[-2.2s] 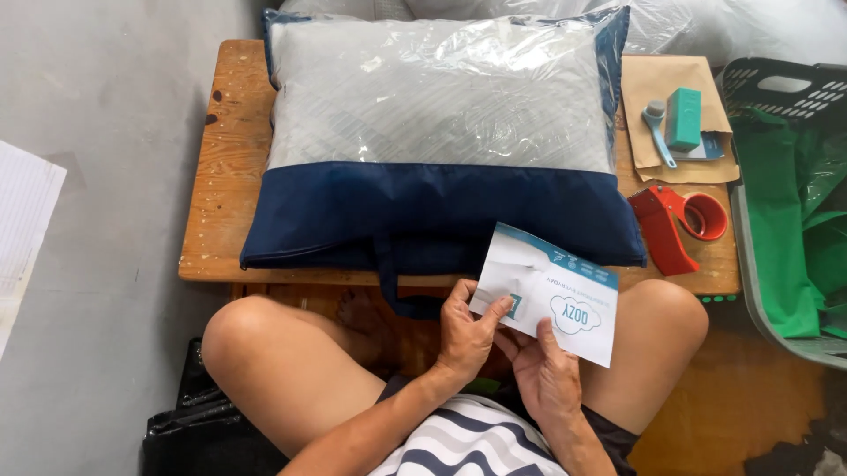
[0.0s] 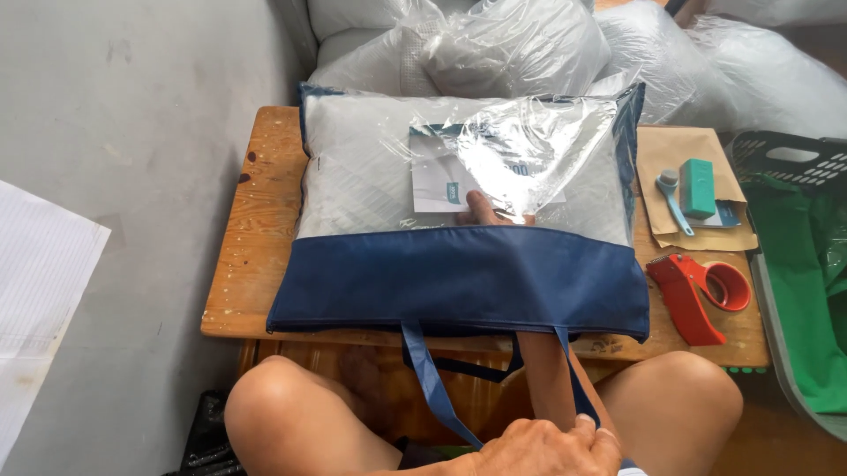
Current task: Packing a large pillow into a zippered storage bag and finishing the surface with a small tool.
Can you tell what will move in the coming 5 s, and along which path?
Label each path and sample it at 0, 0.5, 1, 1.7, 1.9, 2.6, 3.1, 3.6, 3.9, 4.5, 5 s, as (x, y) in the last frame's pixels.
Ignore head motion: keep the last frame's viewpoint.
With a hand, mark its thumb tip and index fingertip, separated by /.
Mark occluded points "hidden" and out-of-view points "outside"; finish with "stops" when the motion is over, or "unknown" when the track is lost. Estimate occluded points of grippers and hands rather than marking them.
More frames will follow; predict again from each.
clear and navy zippered bag with pillow: (463, 214) (460, 212) (466, 223) (469, 219) (466, 217) (471, 215) (471, 215) (471, 215) (458, 218) (428, 221) (437, 222)
left hand: (578, 465)/(592, 448) (483, 411)/(489, 412) (488, 283)/(478, 240) (493, 228)/(481, 173) (491, 226)/(477, 172) (487, 229)/(474, 173) (483, 230)/(472, 174) (322, 254)/(279, 225) (258, 301)/(266, 307) (269, 314)/(265, 313) (269, 314)/(265, 311)

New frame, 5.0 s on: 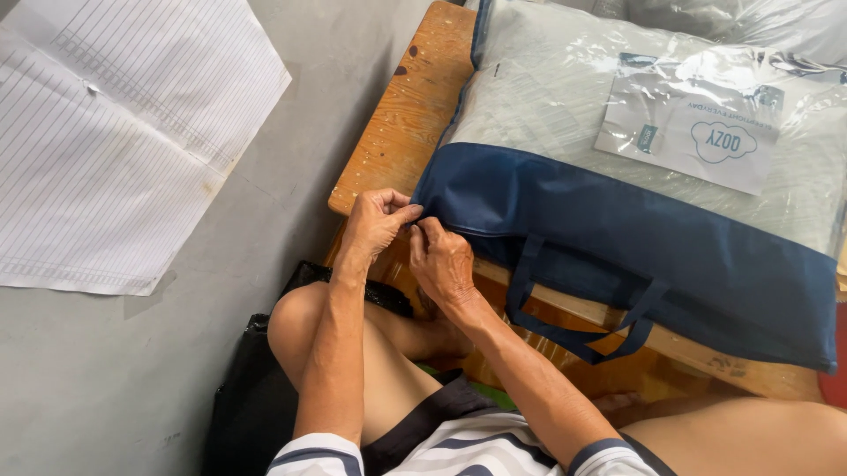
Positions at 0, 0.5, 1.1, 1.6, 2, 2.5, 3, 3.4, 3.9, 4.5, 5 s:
clear and navy zippered bag with pillow: (648, 169) (668, 171) (669, 175) (663, 177) (670, 181) (655, 184) (652, 185) (638, 183) (658, 182) (642, 178) (641, 179)
left hand: (420, 207)/(414, 204) (426, 205)/(420, 200) (417, 201)/(415, 199) (412, 201)/(409, 200) (446, 207)/(416, 218) (505, 246)/(495, 246) (502, 248)/(496, 247) (505, 235)/(497, 244) (602, 272)/(571, 272) (626, 281)/(612, 279) (629, 280)/(614, 279)
right hand: (414, 230)/(418, 232) (426, 224)/(423, 229) (478, 244)/(478, 249) (541, 264)/(540, 272) (576, 273)/(568, 263) (546, 267)/(546, 261) (551, 272)/(551, 273) (642, 307)/(642, 314) (708, 324)/(694, 313) (663, 307)/(666, 300) (691, 316)/(686, 312)

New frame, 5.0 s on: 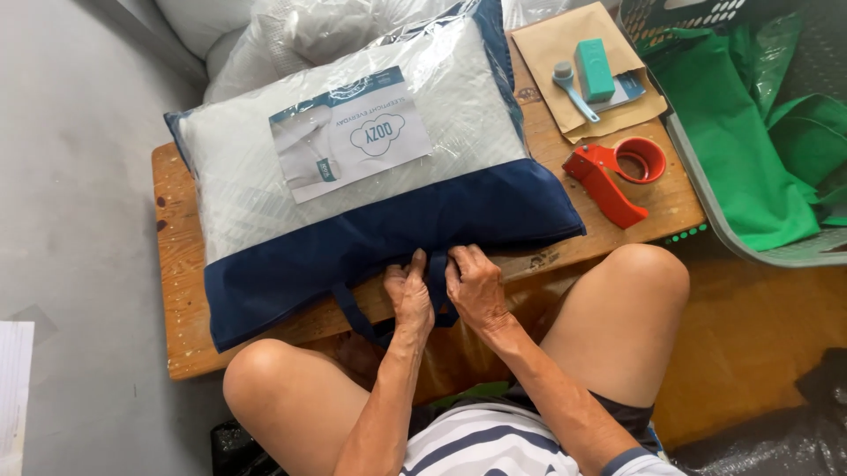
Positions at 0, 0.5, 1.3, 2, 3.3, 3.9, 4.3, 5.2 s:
clear and navy zippered bag with pillow: (364, 178) (354, 184) (349, 166) stops
teal block brush: (594, 70) (594, 70) (594, 70) (594, 70) (587, 65) (437, 49) (433, 212) (535, 189)
left hand: (419, 254)/(413, 259) (409, 253)/(402, 257) (329, 146)/(293, 105) (355, 143)/(321, 90) (356, 144)/(321, 87) (341, 160)/(309, 105) (350, 179)/(314, 117) (486, 176)/(484, 115)
right hand: (454, 257)/(448, 257) (573, 239)/(573, 236) (412, 145)/(434, 95) (384, 93)/(408, 52) (583, 74)/(599, 72) (461, 79)/(455, 30) (458, 206)/(428, 193) (526, 206)/(550, 185)

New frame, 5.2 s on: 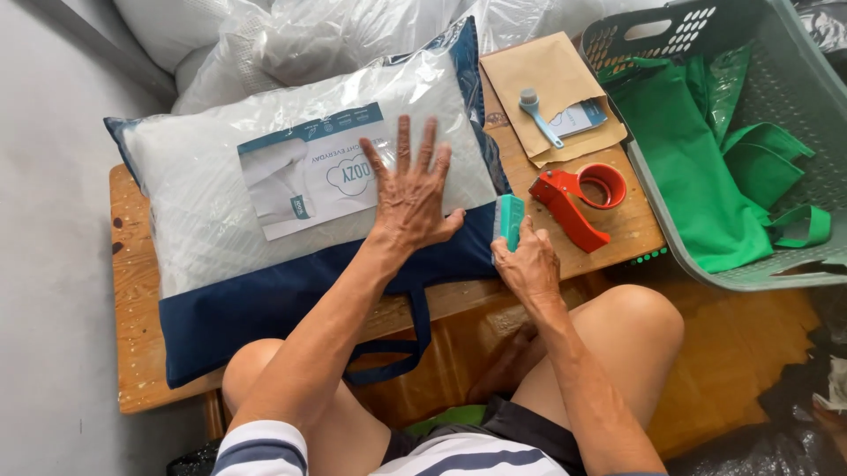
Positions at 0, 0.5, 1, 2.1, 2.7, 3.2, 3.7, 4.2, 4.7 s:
teal block brush: (508, 223) (497, 202) (535, 265) (456, 234) (484, 298) (479, 284) (417, 258) (435, 300) (358, 281)
left hand: (459, 212)/(457, 152) (475, 236)/(478, 191) (476, 234)/(477, 191) (447, 180)/(457, 147) (453, 189)/(463, 158) (454, 189)/(462, 158) (420, 155)/(444, 136) (363, 219)/(338, 137) (360, 213)/(329, 142)
right hand: (499, 240)/(523, 218) (496, 212)/(510, 176) (522, 278)/(536, 234) (475, 237)/(460, 208) (517, 292)/(490, 282) (502, 284)/(475, 268) (436, 257)/(416, 239) (461, 305)/(433, 285) (379, 279)/(357, 265)

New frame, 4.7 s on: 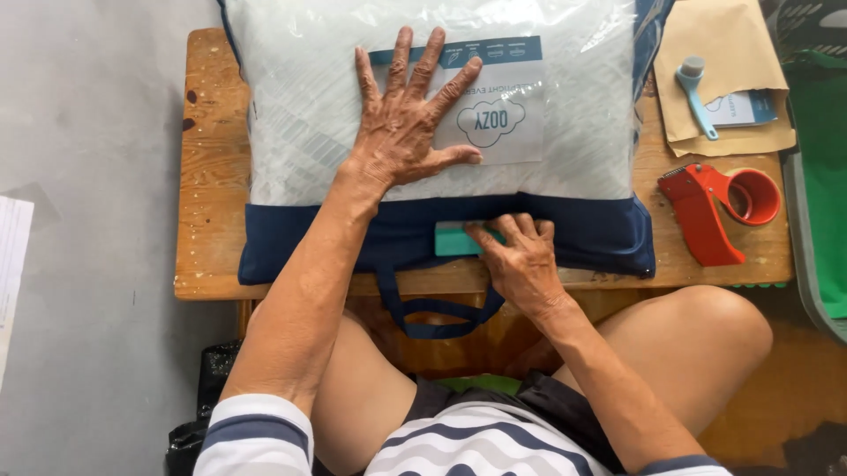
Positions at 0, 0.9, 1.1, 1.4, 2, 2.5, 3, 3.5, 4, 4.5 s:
teal block brush: (470, 238) (425, 277) (390, 222) (381, 254) (325, 210) (301, 224) (281, 282) (226, 245) (280, 232) (293, 221)
left hand: (484, 161)/(476, 67) (481, 163)/(470, 71) (482, 165)/(469, 68) (481, 164)/(465, 66) (367, 140)/(340, 70) (367, 153)/(339, 83) (357, 160)/(329, 90) stops
right hand: (484, 240)/(468, 219) (449, 279)/(422, 247) (414, 230)/(390, 206) (406, 255)/(381, 235) (351, 229)/(322, 202) (320, 243)/(286, 210) (286, 285)/(271, 260) (250, 272)/(258, 257) (282, 242)/(271, 231) (307, 226)/(280, 204)

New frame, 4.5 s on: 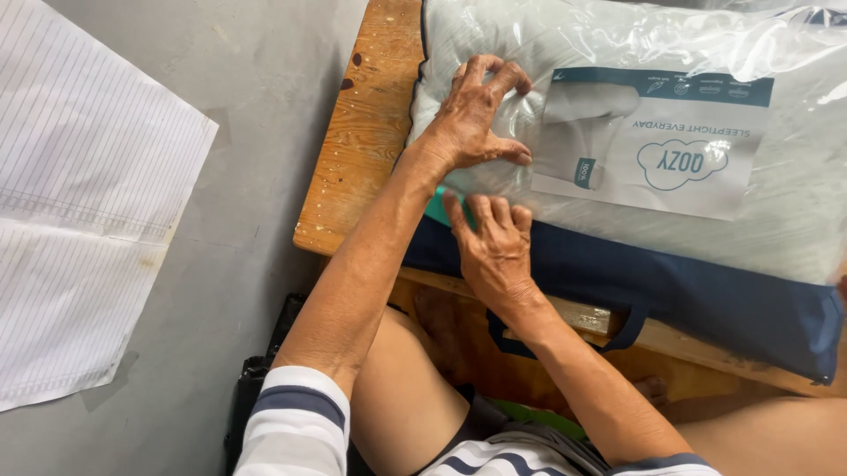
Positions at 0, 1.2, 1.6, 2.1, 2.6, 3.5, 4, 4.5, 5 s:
teal block brush: (451, 210) (495, 290) (564, 232) (566, 309) (603, 281) (661, 334) (717, 341) (795, 273) outside
left hand: (520, 163)/(526, 90) (621, 176)/(634, 84) (619, 185)/(630, 86) (625, 185)/(637, 85) (625, 188)/(638, 88) (618, 189)/(636, 90) (619, 192)/(644, 90) (623, 199)/(654, 93) (622, 199)/(655, 91)
right hand: (461, 219)/(447, 191) (519, 313)/(505, 275) (582, 247)/(578, 218) (597, 322)/(577, 285) (625, 306)/(610, 272) (705, 350)/(676, 314) (747, 361)/(731, 324) (746, 282)/outside outside

